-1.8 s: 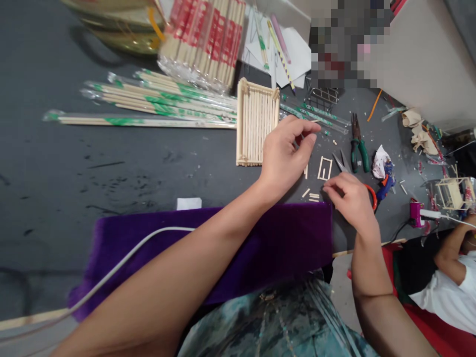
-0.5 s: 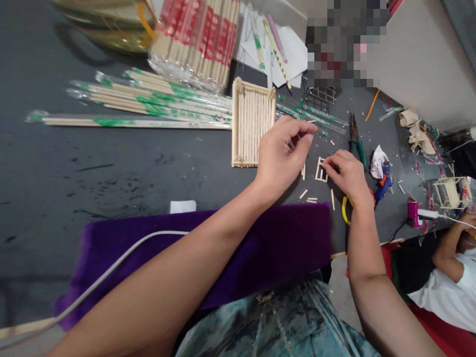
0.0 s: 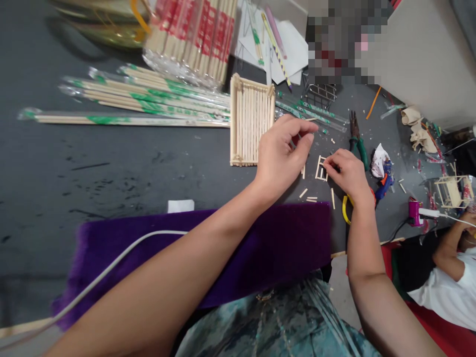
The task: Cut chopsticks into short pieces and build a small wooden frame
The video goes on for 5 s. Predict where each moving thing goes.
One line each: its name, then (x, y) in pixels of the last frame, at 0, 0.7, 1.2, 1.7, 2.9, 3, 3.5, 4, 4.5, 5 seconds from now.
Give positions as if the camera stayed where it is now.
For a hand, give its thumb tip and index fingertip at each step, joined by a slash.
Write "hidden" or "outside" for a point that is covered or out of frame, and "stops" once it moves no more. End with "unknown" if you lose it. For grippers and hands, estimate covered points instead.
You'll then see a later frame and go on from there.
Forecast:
left hand: (308, 136)/(318, 133) (308, 136)/(319, 133) (308, 135)/(320, 133) (309, 142)/(319, 138) (313, 173)/(317, 174) stops
right hand: (326, 163)/(325, 169) (326, 163)/(325, 170) (327, 164)/(325, 171) (333, 164)/(331, 168) (326, 169)/(321, 174) (326, 169)/(321, 174) (331, 170)/(326, 174) (332, 170)/(326, 175) (329, 173)/(321, 177) (333, 170)/(326, 174)

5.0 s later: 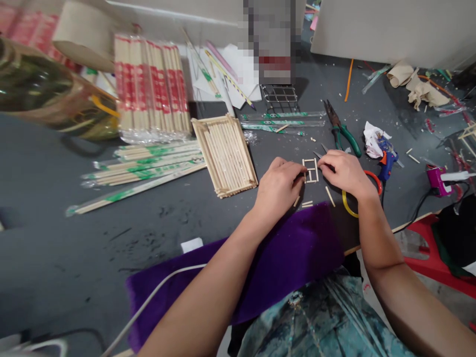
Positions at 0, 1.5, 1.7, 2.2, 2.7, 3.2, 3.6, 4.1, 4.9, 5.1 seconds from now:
short chopstick piece: (297, 201) (294, 199) (302, 184) (312, 155) (309, 157) (310, 158) stops
left hand: (301, 177)/(307, 176) (264, 144)/(272, 139) (262, 144)/(271, 138) (270, 147)/(280, 143) (273, 149)/(284, 145) (273, 149)/(285, 146) (274, 150)/(286, 146) (275, 149)/(287, 146) (279, 152)/(290, 149) (288, 159)/(297, 157)
right hand: (323, 166)/(318, 172) (299, 202)/(302, 207) (306, 183)/(305, 185) (315, 153)/(313, 156) (313, 155)/(315, 154) (312, 155)/(315, 156) (315, 153)/(312, 150) (311, 159)/(306, 163) (320, 151)/(316, 155) (315, 157)/(315, 162)

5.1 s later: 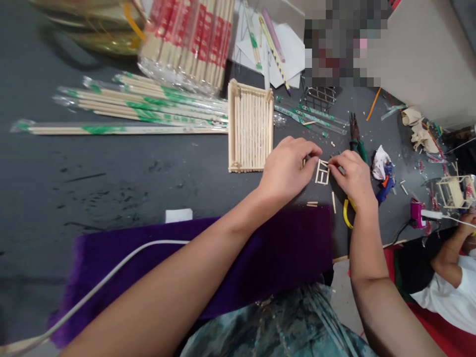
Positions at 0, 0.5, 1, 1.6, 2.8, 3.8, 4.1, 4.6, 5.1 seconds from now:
left hand: (313, 157)/(321, 158) (316, 159)/(322, 162) (316, 160)/(321, 161) (318, 166)/(320, 169) (314, 172)/(320, 171) (314, 175)/(321, 171) stops
right hand: (332, 164)/(329, 168) (329, 165)/(324, 169) (325, 163)/(324, 169) (335, 166)/(332, 170) (331, 168)/(326, 171) (336, 172)/(328, 175) stops

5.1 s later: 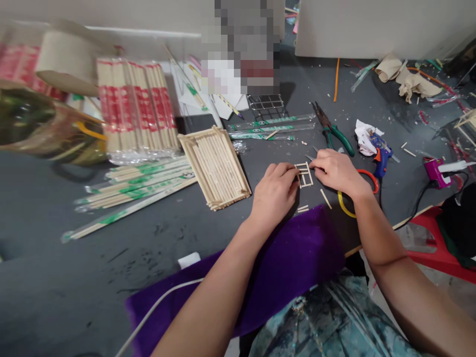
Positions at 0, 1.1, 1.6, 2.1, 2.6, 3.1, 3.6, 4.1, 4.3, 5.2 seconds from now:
left hand: (296, 181)/(301, 174) (296, 180)/(301, 179) (297, 180)/(303, 177) (296, 180)/(303, 177) (296, 182)/(303, 176) (297, 181)/(302, 176) (296, 181)/(303, 176) (291, 175)/(296, 173) stops
right hand: (318, 167)/(311, 172) (313, 171)/(307, 176) (313, 173)/(306, 178) (319, 167)/(312, 172) (318, 170)/(312, 175) (316, 170)/(308, 174) (313, 169)/(308, 174) (321, 148)/(319, 153) (315, 140)/(313, 146) (309, 162)/(308, 169)

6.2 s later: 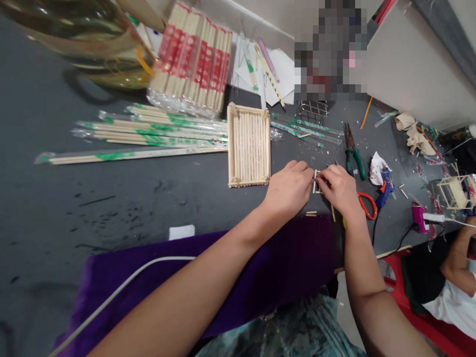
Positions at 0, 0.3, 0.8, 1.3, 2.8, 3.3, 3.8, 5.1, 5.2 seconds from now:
left hand: (310, 178)/(311, 182) (311, 179)/(311, 184) (310, 180)/(311, 184) (311, 180)/(311, 184) (313, 184)/(315, 185) (312, 186)/(316, 185) stops
right hand: (318, 177)/(317, 183) (324, 175)/(322, 180) (319, 177)/(318, 182) (331, 176)/(326, 180) (329, 183)/(329, 186) (325, 182)/(324, 185) (323, 183)/(322, 185) (327, 181)/(324, 184) (327, 181)/(324, 185)

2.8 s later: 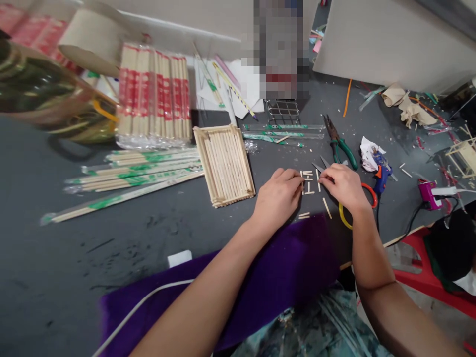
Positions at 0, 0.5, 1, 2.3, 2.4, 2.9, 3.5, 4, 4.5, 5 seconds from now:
right hand: (321, 179)/(321, 183) (315, 179)/(315, 182) (314, 181)/(314, 183) (317, 178)/(315, 182) (317, 178)/(315, 182) (317, 179)/(315, 182) (316, 178)/(310, 178) (315, 179)/(309, 180) stops

